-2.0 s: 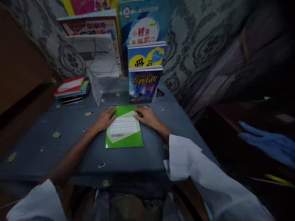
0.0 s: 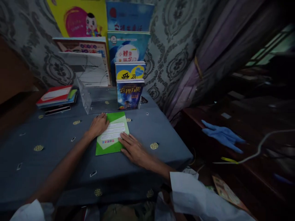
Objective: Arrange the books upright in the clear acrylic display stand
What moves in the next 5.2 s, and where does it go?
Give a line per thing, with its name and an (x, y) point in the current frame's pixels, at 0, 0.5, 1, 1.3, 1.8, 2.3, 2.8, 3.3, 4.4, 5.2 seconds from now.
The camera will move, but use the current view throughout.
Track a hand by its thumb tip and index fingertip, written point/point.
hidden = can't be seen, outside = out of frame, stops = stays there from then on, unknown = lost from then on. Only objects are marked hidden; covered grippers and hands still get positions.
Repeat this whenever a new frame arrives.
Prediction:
right hand: (120, 149)/(116, 140) (119, 152)/(116, 142) (119, 152)/(119, 142) (119, 137)/(119, 129) (118, 120)/(120, 113) (118, 120)/(119, 113) (119, 120)/(120, 113) (119, 122)/(116, 117) (118, 127)/(121, 119) (119, 127)/(122, 119)

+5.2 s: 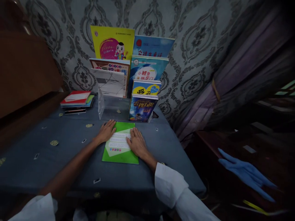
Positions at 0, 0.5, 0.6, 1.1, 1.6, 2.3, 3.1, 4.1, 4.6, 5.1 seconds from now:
green picture book: (121, 142) (119, 146) (119, 147) (115, 142) (115, 142) (111, 143) (114, 143) (113, 142) (115, 143) (119, 144)
left hand: (116, 128)/(117, 122) (110, 129)/(110, 121) (109, 132)/(110, 125) (107, 147)/(107, 133) (97, 157)/(110, 149) (100, 136)/(101, 130) (101, 138)/(101, 130) (135, 164)/(144, 154) (117, 162)/(120, 146) (101, 144)/(108, 139)
right hand: (127, 137)/(130, 130) (125, 142)/(129, 133) (125, 142)/(129, 133) (125, 140)/(128, 132) (141, 128)/(134, 127) (124, 141)/(121, 136) (128, 134)/(126, 128) (129, 133)/(128, 126) (128, 137)/(126, 129) (135, 156)/(133, 148)

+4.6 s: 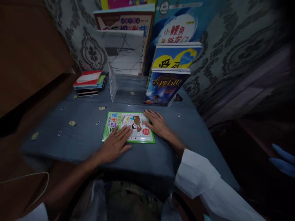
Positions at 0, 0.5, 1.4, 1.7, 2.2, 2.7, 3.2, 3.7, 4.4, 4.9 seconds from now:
green picture book: (129, 127) (133, 128) (133, 129) (132, 129) (132, 129) (133, 129) (132, 133) (131, 134) (122, 118) (116, 97)
left hand: (131, 146)/(134, 131) (115, 128)/(121, 122) (121, 119)/(123, 113) (123, 118)/(123, 110) (139, 126)/(140, 116) (147, 155)/(155, 148) (124, 122)/(122, 114) (124, 114)/(123, 116) (109, 115)/(107, 104) (101, 103)/(102, 88)
right hand: (143, 122)/(141, 113) (151, 142)/(149, 134) (132, 116)/(133, 108) (140, 114)/(138, 108) (140, 112)/(138, 107) (138, 118)/(139, 110) (143, 141)/(140, 131) (142, 143)/(142, 130) (138, 127)/(137, 123) (133, 107)/(130, 101)

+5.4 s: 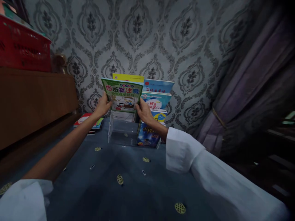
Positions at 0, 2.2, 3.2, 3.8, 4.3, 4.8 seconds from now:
green picture book: (123, 96) (126, 105) stops
right hand: (135, 104)/(133, 102) (135, 115)/(134, 109) (132, 120)/(131, 113) (129, 148)/(127, 141) (127, 158)/(126, 152) (128, 158)/(126, 153)

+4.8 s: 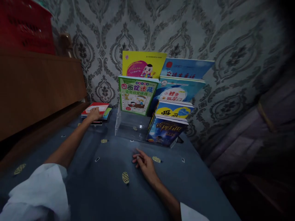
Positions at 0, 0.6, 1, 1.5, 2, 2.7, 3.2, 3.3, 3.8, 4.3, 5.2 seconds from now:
red book with white text panel: (95, 110) (96, 109) (96, 109) (94, 115) (104, 164) (132, 181) (139, 176) (138, 176) (139, 176) (139, 178) (144, 182)
left hand: (103, 116)/(100, 106) (100, 116)/(102, 112) (99, 115)/(101, 113) (96, 122)/(97, 122) (118, 165)/(117, 161) (114, 163)/(107, 160) (118, 163)/(122, 154) (117, 163)/(122, 152) (125, 161)/(126, 151) (132, 162)/(132, 151) (119, 169)/(124, 160)
right hand: (136, 156)/(134, 149) (135, 155)/(133, 149) (135, 155)/(133, 151) (134, 155)/(132, 151) (134, 156)/(131, 151) (141, 157)/(135, 154) (124, 168)/(119, 155) (126, 167)/(125, 154) (150, 164)/(144, 154) (151, 164)/(145, 153) (155, 186)/(152, 174)

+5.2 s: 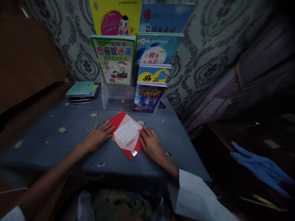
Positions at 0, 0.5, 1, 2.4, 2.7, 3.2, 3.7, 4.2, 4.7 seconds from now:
red book with white text panel: (126, 134) (125, 132) (126, 127) stops
left hand: (110, 133)/(115, 127) (122, 117)/(125, 116) (119, 114)/(120, 115) (117, 123)/(119, 117) (117, 123)/(118, 117) (117, 124)/(118, 117) (123, 121)/(122, 114) (128, 123)/(131, 117) (129, 149)/(136, 138)
right hand: (139, 139)/(138, 132) (134, 150)/(134, 139) (133, 145)/(135, 135) (134, 117)/(133, 112) (137, 121)/(136, 115) (140, 152)/(133, 145) (140, 150)/(133, 145) (142, 149)/(134, 144) (143, 149)/(134, 145)

